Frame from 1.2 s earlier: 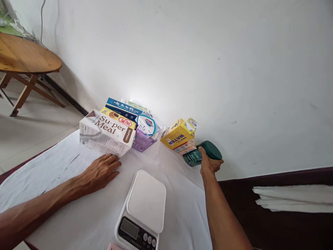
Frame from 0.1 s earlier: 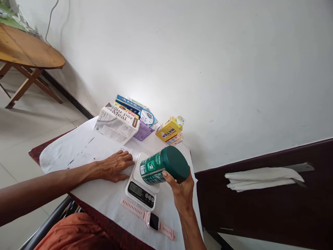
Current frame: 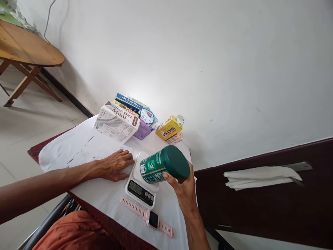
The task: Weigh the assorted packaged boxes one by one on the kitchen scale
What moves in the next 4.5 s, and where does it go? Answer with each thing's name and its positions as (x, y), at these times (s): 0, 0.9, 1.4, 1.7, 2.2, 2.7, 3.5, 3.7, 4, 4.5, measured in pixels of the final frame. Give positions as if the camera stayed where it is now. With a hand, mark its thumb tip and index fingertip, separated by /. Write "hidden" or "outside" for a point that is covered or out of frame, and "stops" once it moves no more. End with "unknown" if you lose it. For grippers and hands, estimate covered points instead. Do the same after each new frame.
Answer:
green canister with lid: (164, 165) (151, 138) (141, 137) stops
small yellow and white soap box: (180, 119) (180, 119) (180, 119) (180, 119) (180, 119) (181, 120) (155, 171) (153, 170) (154, 171) (158, 127)
right hand: (165, 173)/(179, 156) (151, 137)/(172, 126) (138, 133)/(155, 124) (157, 130)/(165, 126) (173, 117)/(183, 120) (178, 121)/(186, 121) (154, 183)/(163, 169) (155, 180)/(165, 168) (152, 176)/(160, 168) (156, 132)/(166, 127)

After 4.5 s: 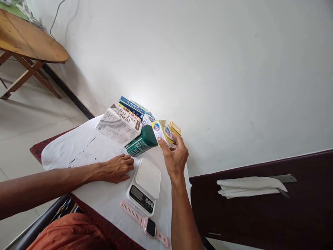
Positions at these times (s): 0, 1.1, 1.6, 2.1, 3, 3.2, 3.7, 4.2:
small yellow and white soap box: (162, 133) (154, 130) stops
yellow WATER box: (175, 129) (171, 131) (170, 135) (168, 140) (185, 152) (191, 156) (167, 172) (168, 172)
left hand: (129, 178)/(130, 174) (130, 176)/(131, 173) (131, 174)/(131, 173) (131, 177)/(131, 173) (130, 176)/(133, 172) (130, 176)/(132, 173) (131, 177)/(131, 173) (123, 195)/(130, 174)
right hand: (160, 138)/(169, 133) (168, 132)/(181, 125) unknown

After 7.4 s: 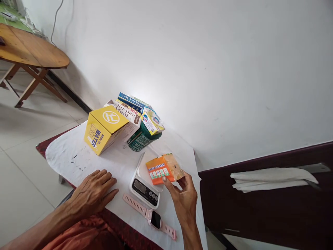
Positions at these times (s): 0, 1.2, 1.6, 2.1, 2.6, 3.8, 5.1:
small orange box: (164, 169) (126, 154) (125, 149) (125, 149) (126, 149) (160, 166) (178, 133)
right hand: (164, 177)/(174, 169) (125, 162)/(139, 152) (123, 157)/(139, 146) (144, 165)/(152, 159) (122, 153)/(135, 146) (157, 173)/(176, 166) (176, 135)/(181, 139)

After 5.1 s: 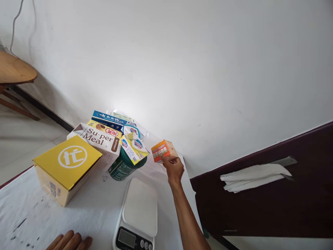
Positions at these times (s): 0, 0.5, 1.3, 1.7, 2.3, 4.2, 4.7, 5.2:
yellow WATER box: (67, 168) (67, 168) (67, 168) (67, 172) (137, 246) hidden (170, 142) (168, 143)
small orange box: (164, 151) (154, 136) stops
right hand: (162, 155)/(168, 158) (154, 138)/(158, 139) (106, 186)/(127, 161) (43, 197)/(91, 155) outside/(158, 231) unknown

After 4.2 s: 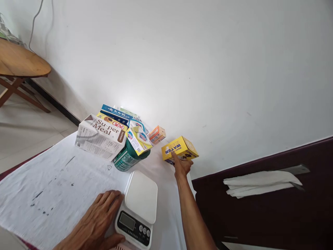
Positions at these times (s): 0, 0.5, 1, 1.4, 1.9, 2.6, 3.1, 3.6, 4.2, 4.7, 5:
small yellow and white soap box: (139, 140) (139, 140) (139, 140) (139, 140) (139, 135) (142, 196) (141, 196) (167, 140) (164, 128) stops
small blue and white soap box: (137, 126) (137, 126) (137, 126) (137, 126) (137, 126) (137, 126) (137, 126) (137, 126) (137, 126) (136, 125) (144, 118)
left hand: (115, 230)/(126, 199) (123, 226)/(127, 197) (120, 233)/(127, 196) (117, 231)/(127, 199) (119, 235)/(125, 206) (120, 234)/(125, 205) (120, 233)/(126, 204) (117, 229)/(126, 199) (119, 231)/(127, 197) (118, 233)/(126, 199) (116, 235)/(125, 201)

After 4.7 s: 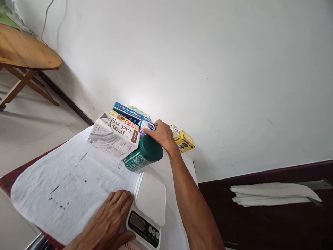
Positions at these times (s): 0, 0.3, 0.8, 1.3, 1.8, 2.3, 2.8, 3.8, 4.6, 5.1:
green canister with lid: (143, 153) (143, 153) (143, 153) (143, 153) (143, 153) (143, 153) (143, 153) (176, 165) (173, 196) (169, 193)
small blue and white soap box: (148, 126) (158, 119) (156, 195) (151, 199) (185, 166) (181, 128) stops
left hand: (128, 233)/(137, 200) (127, 236)/(136, 203) (130, 235)/(136, 208) (130, 232)/(136, 206) (127, 231)/(136, 205) (134, 224)/(138, 195) (133, 226)/(139, 195) (132, 232)/(137, 205) stops
right hand: (144, 130)/(152, 127) (155, 122)/(163, 120) (154, 194)/(160, 187) (157, 209)/(165, 188) (181, 169)/(189, 163) (179, 128)/(182, 131) (177, 128)/(185, 128) (169, 173)/(178, 157) (167, 220)/(182, 191) (155, 216)/(164, 196)

